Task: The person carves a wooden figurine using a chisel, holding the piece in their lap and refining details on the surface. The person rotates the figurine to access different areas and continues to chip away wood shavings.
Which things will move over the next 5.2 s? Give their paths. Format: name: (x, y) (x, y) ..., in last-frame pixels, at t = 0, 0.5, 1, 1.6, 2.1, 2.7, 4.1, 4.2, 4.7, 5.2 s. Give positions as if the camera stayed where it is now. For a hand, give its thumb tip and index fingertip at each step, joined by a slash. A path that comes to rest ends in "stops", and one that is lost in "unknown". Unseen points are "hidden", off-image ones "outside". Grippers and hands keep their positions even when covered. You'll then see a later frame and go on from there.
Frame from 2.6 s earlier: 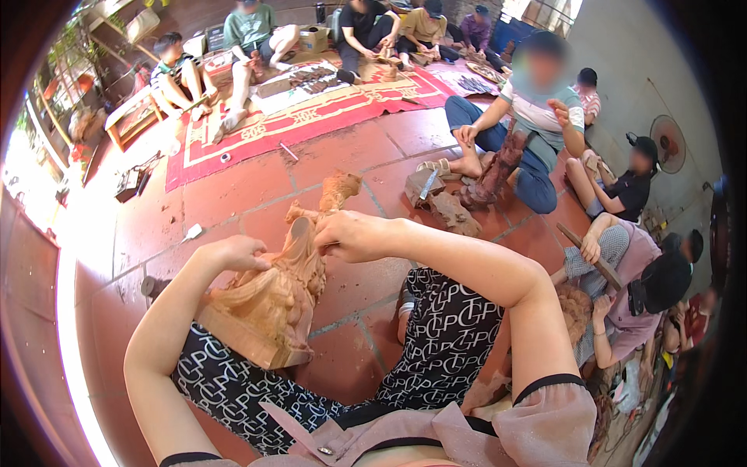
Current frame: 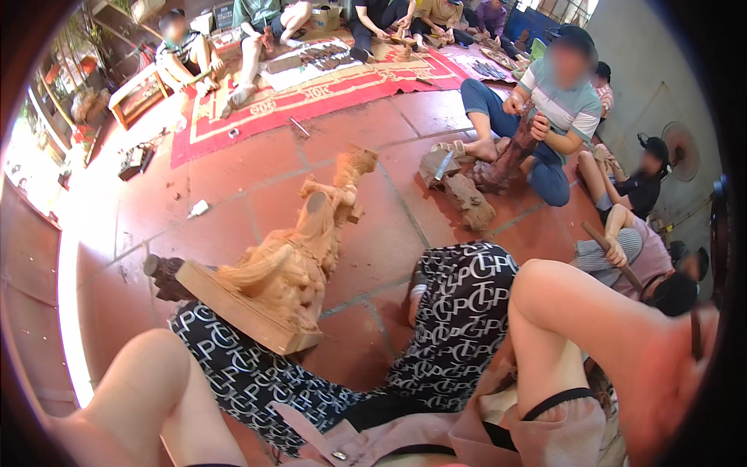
carved light wooden figurine: (298, 259) (298, 259) (298, 259) (313, 212) (329, 212) (332, 215) stops
flat dark metal chisel: hidden hidden hidden (363, 100) (389, 172) (379, 169) (367, 169) (376, 165) (372, 169) (377, 165)

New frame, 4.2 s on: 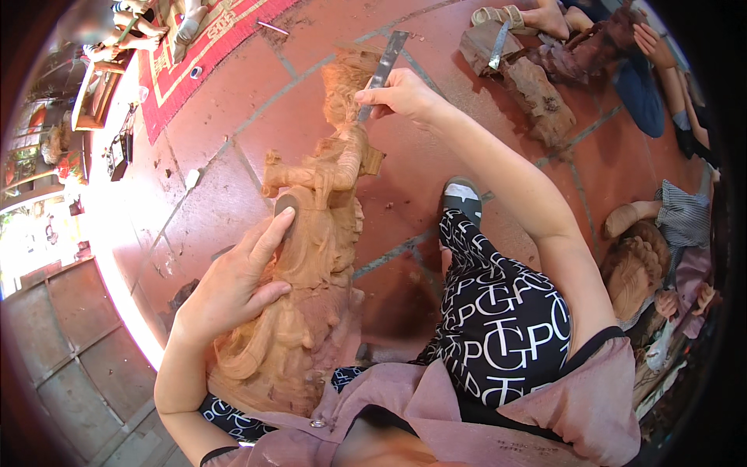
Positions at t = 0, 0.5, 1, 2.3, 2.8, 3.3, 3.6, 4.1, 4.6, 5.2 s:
flat dark metal chisel: (382, 74) (377, 80) (381, 85) (401, 160) (400, 166) (426, 132) (408, 124) (417, 107) (398, 105) (395, 99)
right hand: (352, 103)/(356, 107) (349, 103)/(353, 109) (350, 120)/(348, 111) (365, 150)/(374, 150) (365, 156)/(372, 153) (386, 143)/(392, 138) (372, 137)/(371, 125) (383, 122)/(378, 117) (357, 129)/(360, 122) (359, 122)/(359, 114)

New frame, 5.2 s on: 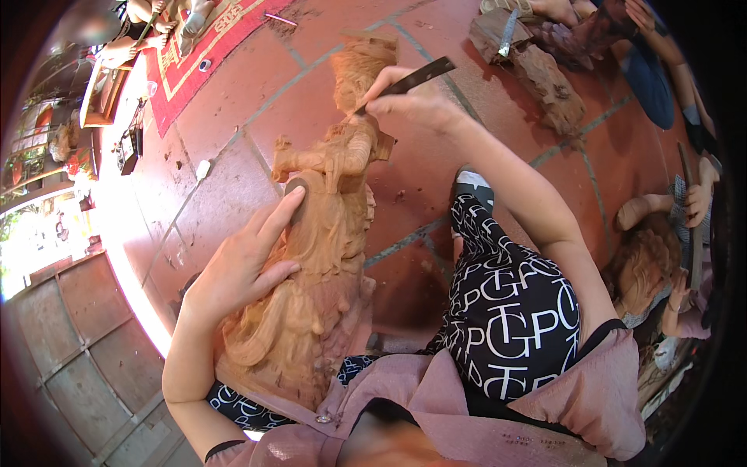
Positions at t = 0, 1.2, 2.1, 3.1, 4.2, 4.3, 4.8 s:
flat dark metal chisel: (404, 85) (392, 107) (395, 104) (394, 100) (389, 108) (407, 93) (396, 104)
right hand: (369, 109)/(368, 101) (364, 128)/(363, 123) (372, 127)/(367, 118) (367, 128)/(365, 120) (354, 130)/(355, 125) (364, 118)/(365, 114) (351, 122)/(354, 118)

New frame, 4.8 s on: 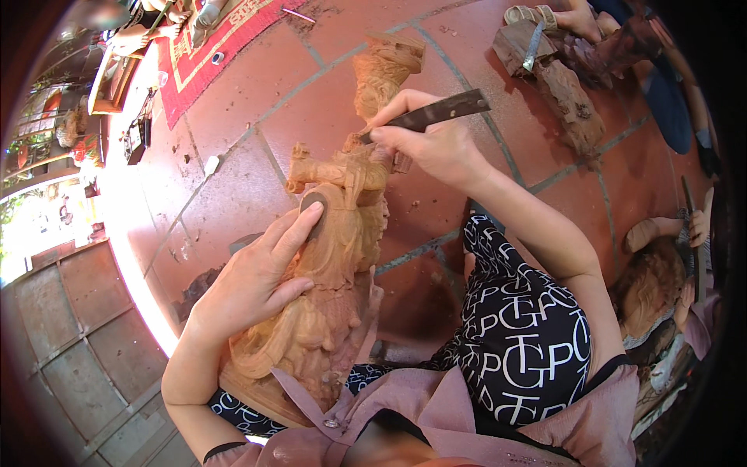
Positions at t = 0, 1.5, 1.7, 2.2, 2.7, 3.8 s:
flat dark metal chisel: (423, 117) (413, 123) (424, 108) (419, 101) (405, 125) (420, 109)
right hand: (375, 132)/(377, 128) (368, 149)/(371, 141) (378, 132)/(382, 124) (370, 137)/(370, 129) (357, 151)/(358, 143) (398, 127)/(400, 118)

